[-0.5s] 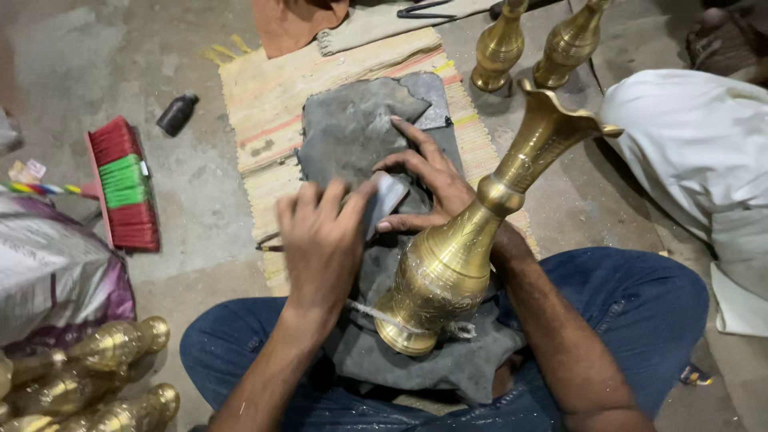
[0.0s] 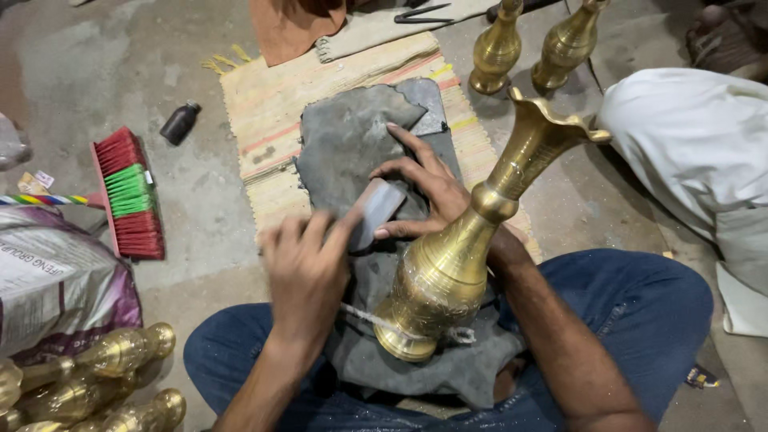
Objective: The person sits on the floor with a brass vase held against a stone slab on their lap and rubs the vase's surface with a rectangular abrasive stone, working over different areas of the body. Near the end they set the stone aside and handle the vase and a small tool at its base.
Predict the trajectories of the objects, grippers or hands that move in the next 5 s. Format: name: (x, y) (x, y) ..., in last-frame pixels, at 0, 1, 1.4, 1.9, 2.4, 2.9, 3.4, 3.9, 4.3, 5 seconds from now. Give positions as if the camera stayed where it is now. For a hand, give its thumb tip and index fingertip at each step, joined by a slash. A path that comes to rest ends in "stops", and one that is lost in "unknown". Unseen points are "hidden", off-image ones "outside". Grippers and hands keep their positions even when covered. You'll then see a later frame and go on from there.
small metal engraving tool: hidden (334, 227) (334, 232) hidden hidden hidden (319, 250) (332, 230) (328, 237) hidden
left hand: (339, 243)/(356, 205) (341, 242)/(354, 206) (338, 248)/(353, 208) (356, 227)/(362, 198) (357, 238)/(361, 203) (338, 251)/(350, 211) (336, 245)/(345, 216) (337, 250)/(352, 209) (336, 245)/(351, 206) (363, 200)/(372, 171)
right hand: (381, 237)/(378, 176) (380, 239)/(376, 177) (380, 239)/(377, 177) (380, 238)/(377, 175) (380, 240)/(376, 176) (377, 238)/(377, 174) (378, 237)/(377, 175) (379, 240)/(377, 177) (378, 240)/(377, 176) (382, 233)/(393, 129)

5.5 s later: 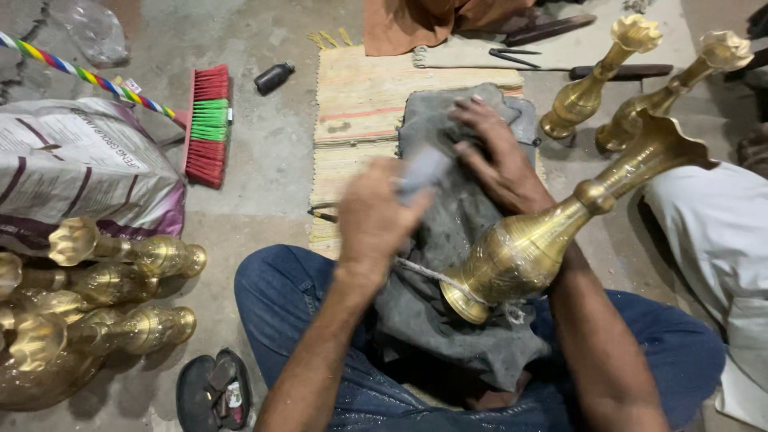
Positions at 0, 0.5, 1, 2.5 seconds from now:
engraved brass vase: (542, 238) (542, 238) (530, 216) (460, 199)
rectangular grey abrasive stone: (421, 172) (358, 221) stops
small metal engraving tool: hidden hidden (411, 277) (400, 265)
dark grey cloth: (454, 198) (468, 188) (449, 177) (449, 177)
left hand: (426, 192)/(396, 170) (368, 220)/(345, 203) (432, 278)/(425, 263) (422, 269)/(414, 250)
right hand: (459, 150)/(450, 118) (528, 176)/(529, 142) (556, 169)/(568, 149) (483, 179)/(490, 151)

